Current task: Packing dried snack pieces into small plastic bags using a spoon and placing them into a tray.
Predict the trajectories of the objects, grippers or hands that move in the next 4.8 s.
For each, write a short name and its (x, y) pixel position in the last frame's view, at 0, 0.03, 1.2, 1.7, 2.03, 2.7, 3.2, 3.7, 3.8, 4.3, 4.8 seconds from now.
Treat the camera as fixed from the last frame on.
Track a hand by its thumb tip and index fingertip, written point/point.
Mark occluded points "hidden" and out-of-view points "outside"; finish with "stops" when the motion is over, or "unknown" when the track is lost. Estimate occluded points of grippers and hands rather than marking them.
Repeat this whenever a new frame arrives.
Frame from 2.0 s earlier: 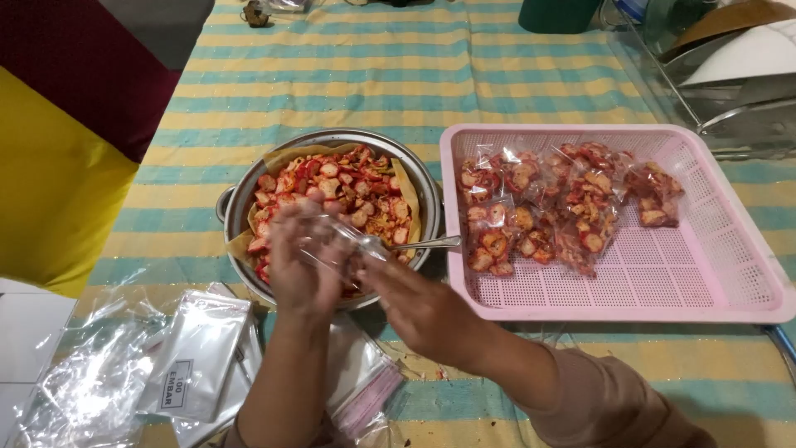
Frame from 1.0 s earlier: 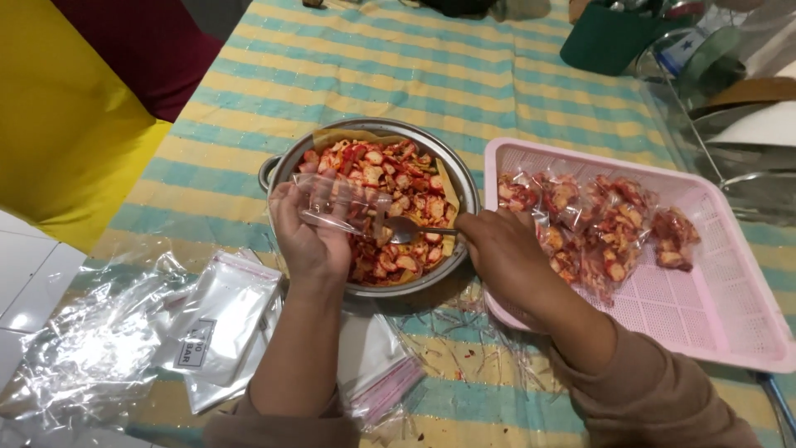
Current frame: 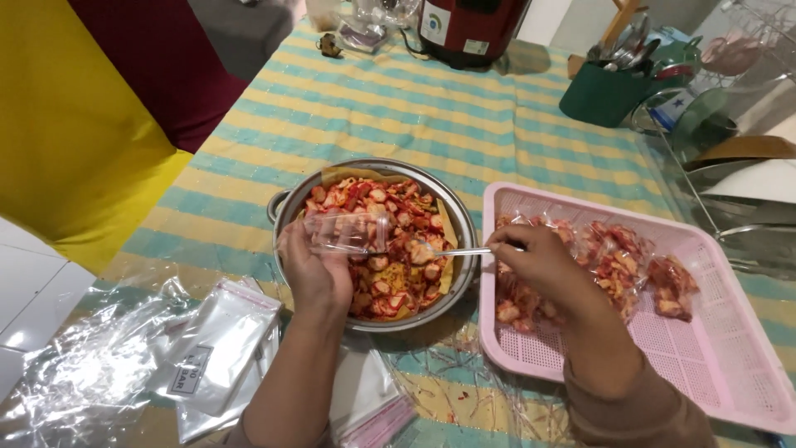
small clear plastic bag: (346, 233) (345, 232) (390, 244) (335, 220) (341, 223) stops
metal spoon: (463, 251) (462, 250) (454, 237) (444, 261) (438, 283) (435, 278) (441, 266) (429, 278) (431, 283) (428, 287) (434, 279)
left hand: (297, 227)/(295, 233) (296, 226)/(295, 233) (347, 240)/(351, 243) (285, 228)/(290, 235) (289, 225)/(294, 232) stops
right hand: (494, 254)/(484, 247) (496, 252)/(487, 246) (480, 240)/(472, 236) (478, 260)/(473, 256) (468, 281)/(458, 274) (468, 273)/(459, 269) (474, 260)/(467, 257) (458, 277)/(453, 271) (459, 279)/(455, 274) (456, 283)/(449, 278) (467, 276)/(458, 274)

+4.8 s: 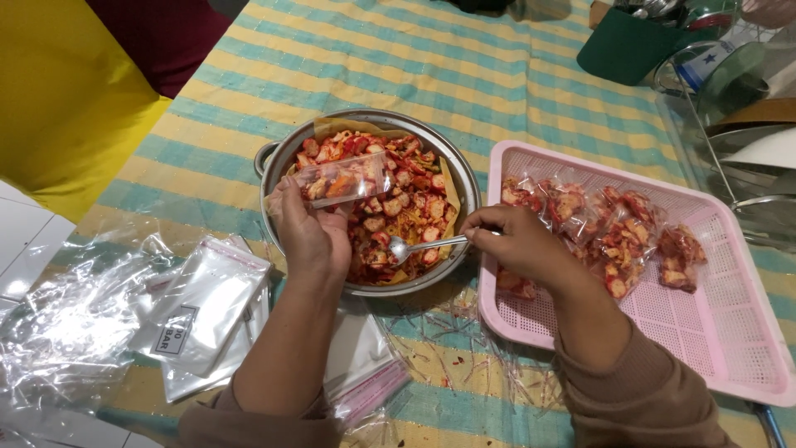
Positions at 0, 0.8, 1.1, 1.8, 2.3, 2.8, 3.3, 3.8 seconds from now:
small clear plastic bag: (338, 182) (362, 194) (401, 202) (388, 180) (383, 189) stops
metal spoon: (435, 244) (463, 208) (466, 207) (472, 180) (466, 183) (463, 193) stops
left hand: (284, 178)/(290, 185) (313, 180)/(308, 186) (350, 190)/(356, 194) (356, 201)/(345, 184) (329, 192)/(346, 180) (331, 195)/(352, 180) (334, 192)/(352, 185) (337, 191)/(347, 186)
right hand: (471, 242)/(462, 239) (501, 209)/(492, 205) (500, 209)/(492, 202) (508, 195)/(507, 190) (516, 198)/(514, 195) (511, 204)/(508, 201) (503, 204)/(500, 202) (505, 203)/(501, 200)

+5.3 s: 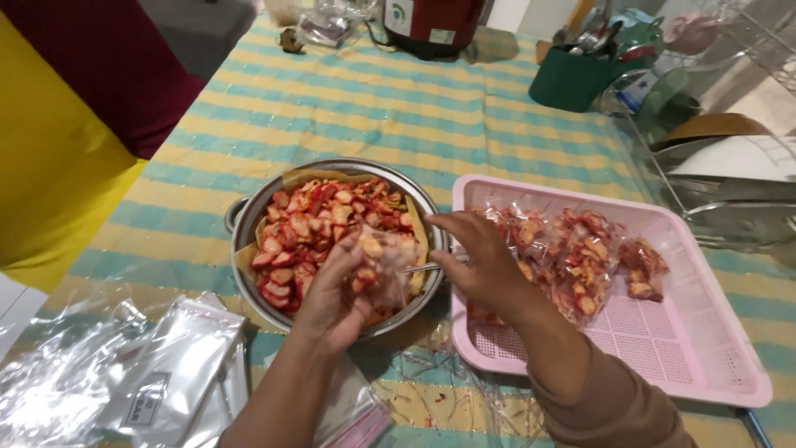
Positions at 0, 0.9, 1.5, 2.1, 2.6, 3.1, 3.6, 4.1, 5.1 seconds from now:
small clear plastic bag: (383, 263) (410, 271) (407, 272) (392, 261) (327, 208) (295, 209) (299, 209) (298, 209) (308, 211)
metal spoon: (420, 268) (420, 268) (420, 268) (420, 268) (407, 266) (403, 255) (399, 260) (399, 258) (446, 202)
left hand: (364, 246)/(364, 232) (387, 265)/(387, 264) (386, 265)/(382, 265) (380, 264)/(374, 232) (287, 223)/(286, 219) (271, 224)/(264, 216) (272, 224)/(265, 216) (272, 224)/(263, 216) (282, 223)/(277, 218)
right hand: (436, 257)/(430, 226) (445, 242)/(440, 241) (441, 246)/(437, 245) (450, 240)/(441, 221) (442, 268)/(448, 260) (439, 248)/(443, 260) (438, 249)/(435, 257) (437, 250)/(434, 257) (508, 204)/(501, 209)

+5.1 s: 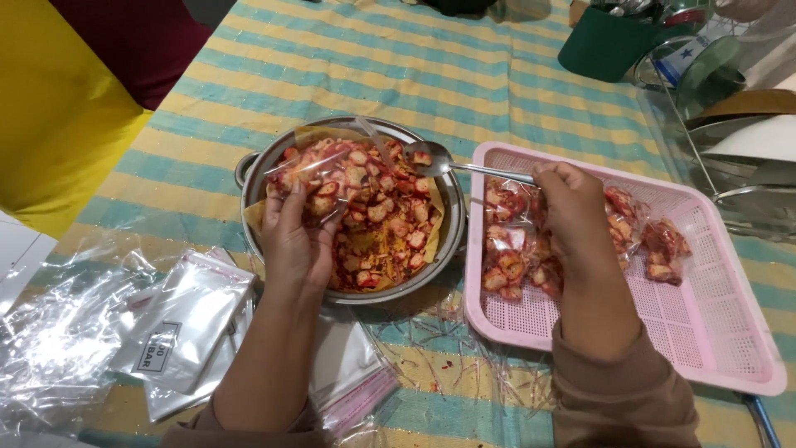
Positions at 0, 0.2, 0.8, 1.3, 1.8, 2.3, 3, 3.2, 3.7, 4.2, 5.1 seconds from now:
small clear plastic bag: (323, 171) (336, 176) (341, 182) (332, 172) (333, 172) (336, 174) (369, 186) (367, 185) (348, 179) (381, 200) (456, 246)
metal spoon: (473, 168) (472, 164) (463, 153) (449, 202) (442, 221) (445, 214) (444, 179) (453, 167) (448, 210) (437, 224) (455, 223)
left hand: (297, 182)/(291, 177) (310, 186)/(304, 184) (307, 197)/(319, 192) (289, 194)/(299, 192) (292, 192)/(301, 194) (293, 191)/(301, 195) (335, 203)/(335, 196) (336, 203)/(336, 197) (312, 198)/(317, 195) (348, 206)/(352, 197) (436, 262)/(423, 220)
right hand: (538, 175)/(529, 180) (538, 170)/(531, 176) (525, 171)/(517, 176) (481, 194)/(486, 207) (475, 208)/(475, 219) (489, 212)/(485, 218) (501, 181)/(492, 187) (511, 180)/(501, 187) (484, 203)/(479, 209) (471, 203)/(472, 185) (471, 208)/(470, 206)

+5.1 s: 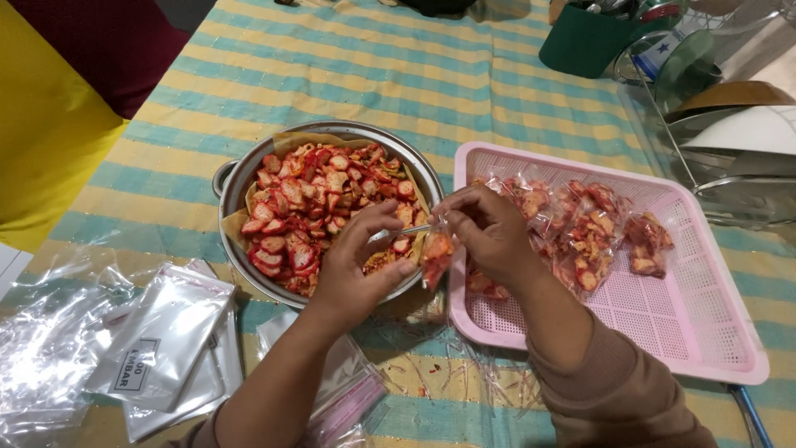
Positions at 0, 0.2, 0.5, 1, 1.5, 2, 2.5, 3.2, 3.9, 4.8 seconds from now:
small clear plastic bag: (435, 249) (417, 231) (407, 232) (408, 246) (409, 285) (414, 304) (415, 301) (398, 251) (407, 251) (408, 257)
left hand: (415, 266)/(401, 224) (421, 274)/(402, 231) (382, 239)/(383, 242) (391, 240)/(383, 228) (401, 265)/(403, 229) (416, 285)/(422, 236) (416, 285)/(428, 238) (377, 232)/(378, 210) (378, 239)/(381, 219) (373, 241)/(384, 237)
right hand: (449, 210)/(448, 208) (451, 208)/(449, 205) (445, 214)/(443, 208) (441, 223)/(437, 215) (438, 215)/(434, 210) (420, 234)/(419, 234) (434, 222)/(429, 228) (463, 198)/(453, 188) (430, 226)/(427, 215) (447, 237)/(437, 232)

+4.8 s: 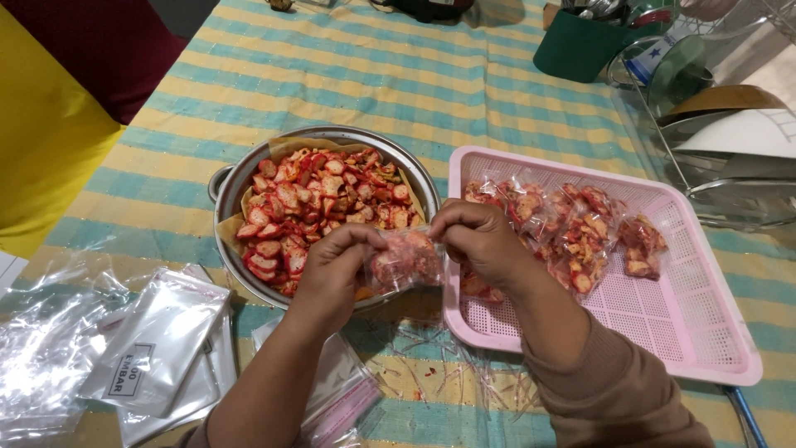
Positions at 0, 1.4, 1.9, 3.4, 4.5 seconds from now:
small clear plastic bag: (403, 259) (396, 233) (396, 232) (407, 209) (395, 231)
left hand: (368, 244)/(379, 239) (397, 263)/(369, 228) (393, 270)/(368, 230) (411, 268)/(393, 217) (382, 252)/(354, 197)
right hand: (441, 239)/(432, 234) (416, 251)/(415, 193) (423, 243)/(413, 209) (416, 244)/(415, 199) (417, 247)/(408, 213)

